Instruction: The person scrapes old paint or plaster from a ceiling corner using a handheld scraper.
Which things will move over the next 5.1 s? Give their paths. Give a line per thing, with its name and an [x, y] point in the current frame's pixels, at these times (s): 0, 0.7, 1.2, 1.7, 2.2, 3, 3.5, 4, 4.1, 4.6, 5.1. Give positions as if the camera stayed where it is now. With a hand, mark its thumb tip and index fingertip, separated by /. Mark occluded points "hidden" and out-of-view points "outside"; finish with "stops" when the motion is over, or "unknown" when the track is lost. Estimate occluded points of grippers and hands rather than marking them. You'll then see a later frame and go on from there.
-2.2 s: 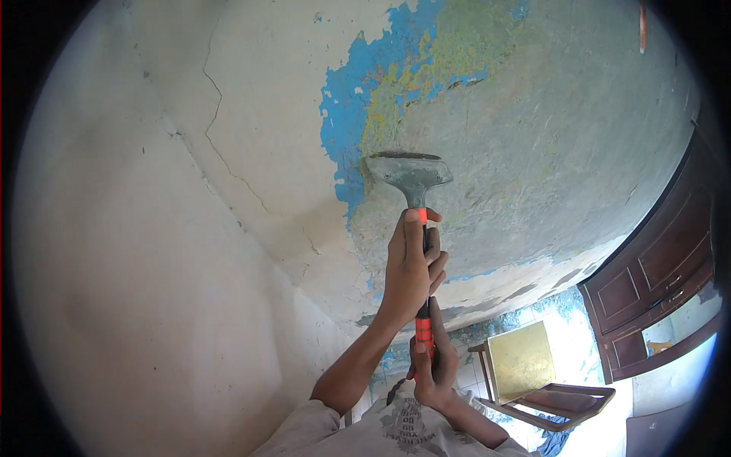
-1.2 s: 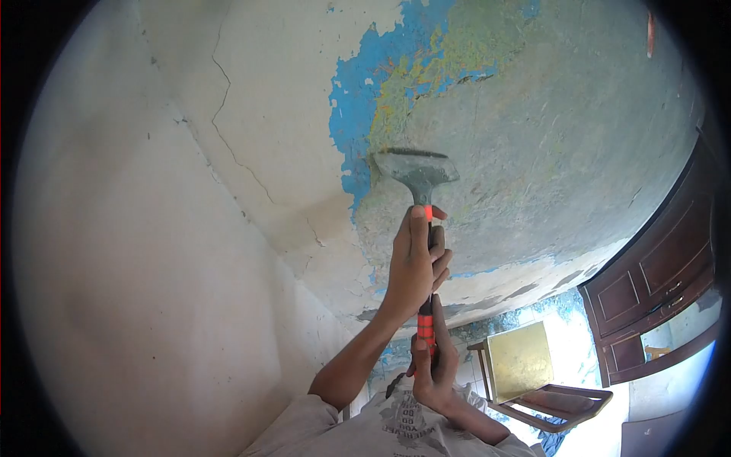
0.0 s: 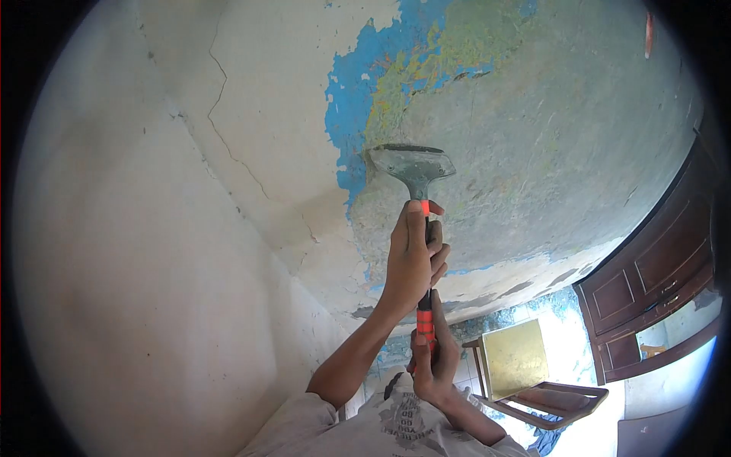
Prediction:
metal paint scraper with orange and black handle: [425, 210] [426, 212] [425, 211] [425, 206] [425, 212] [424, 194] [425, 203] [424, 206] [426, 205] [425, 196] [427, 206]

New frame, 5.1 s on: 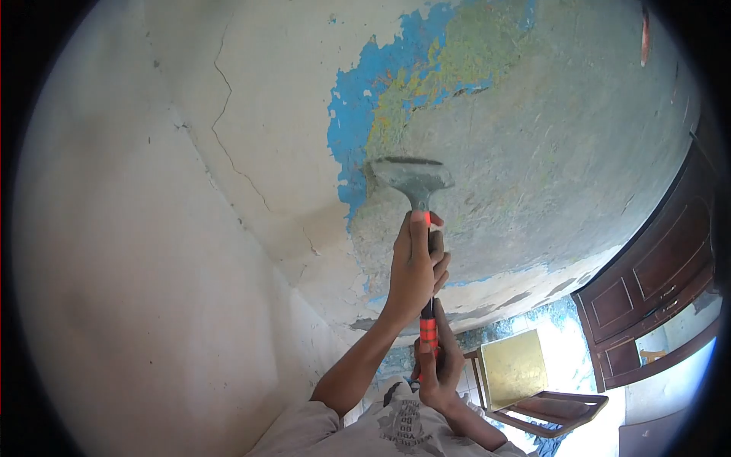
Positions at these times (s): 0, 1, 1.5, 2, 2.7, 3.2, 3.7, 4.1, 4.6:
metal paint scraper with orange and black handle: [426, 221] [430, 208] [426, 218] [428, 204] [432, 205] [428, 210] [430, 199] stops
left hand: [417, 209]/[445, 226] [419, 200]/[447, 217] [420, 206]/[445, 223] [418, 190]/[446, 210] [420, 190]/[450, 211] [417, 199]/[447, 218] [423, 188]/[451, 206] [424, 195]/[454, 211] [426, 190]/[453, 205]
right hand: [425, 342]/[436, 306] [428, 333]/[438, 295] [426, 340]/[437, 303] [426, 337]/[439, 297] [430, 340]/[442, 299] [429, 344]/[441, 303] [437, 339]/[444, 299] [440, 342]/[451, 298] [445, 341]/[450, 300]

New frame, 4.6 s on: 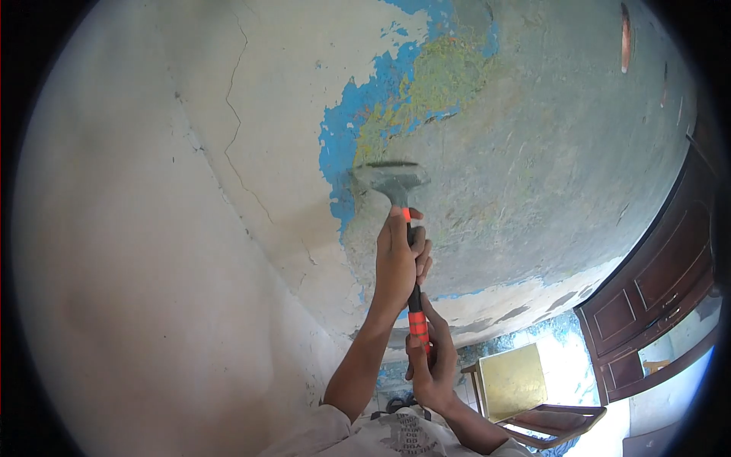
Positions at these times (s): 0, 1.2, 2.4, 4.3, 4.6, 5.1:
metal paint scraper with orange and black handle: [405, 216] [413, 225] [371, 230] [364, 222] [362, 218] [365, 227]
left hand: [398, 206]/[425, 219] [402, 214]/[429, 227] [353, 222]/[387, 232] unknown
right hand: [417, 338]/[425, 303] [423, 339]/[434, 305] [413, 332]/[417, 301] [400, 336]/[404, 303] stops

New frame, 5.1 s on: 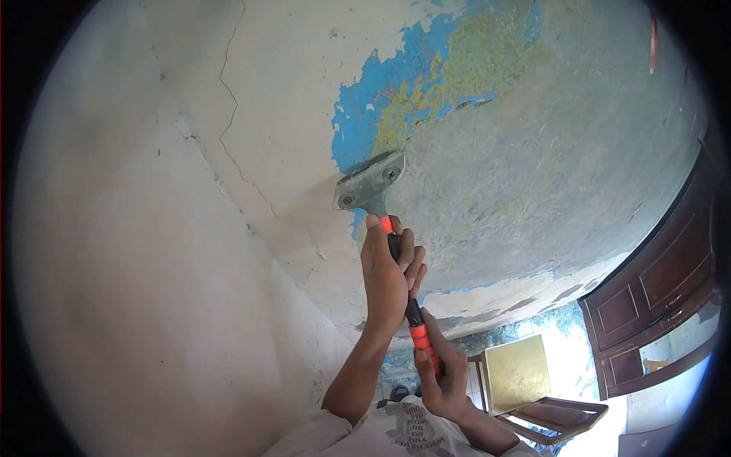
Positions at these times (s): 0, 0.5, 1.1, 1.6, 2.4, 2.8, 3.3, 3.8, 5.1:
metal paint scraper with orange and black handle: [386, 226] [384, 222] [382, 212] [388, 221] [387, 207] [391, 216] [396, 213] [393, 211] [390, 215]
left hand: [368, 212]/[404, 231] [368, 212]/[404, 228] [366, 202]/[402, 220] [371, 206]/[407, 224] [370, 196]/[407, 215] [378, 205]/[413, 223] [377, 197]/[413, 213] [378, 199]/[413, 214] [375, 207]/[410, 220]
right hand: [420, 352]/[428, 310] [422, 353]/[428, 312] [426, 348]/[430, 307] [428, 346]/[434, 304] [430, 346]/[433, 302] [434, 351]/[437, 308] [439, 346]/[440, 302] [439, 348]/[441, 304] [435, 353]/[438, 308]

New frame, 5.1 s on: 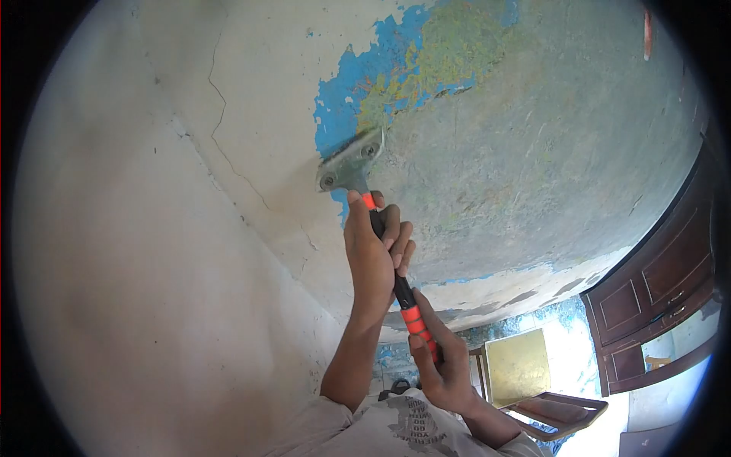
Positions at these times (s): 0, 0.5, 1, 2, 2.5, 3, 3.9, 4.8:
metal paint scraper with orange and black handle: [369, 202] [365, 198] [370, 206] [370, 204] [363, 191] [364, 204] [362, 197] [359, 185]
left hand: [353, 195]/[389, 207] [347, 187]/[385, 202] [351, 189]/[388, 203] [349, 185]/[388, 202] [344, 179]/[383, 196] [344, 186]/[382, 202] [342, 178]/[382, 193] [340, 172]/[380, 185]

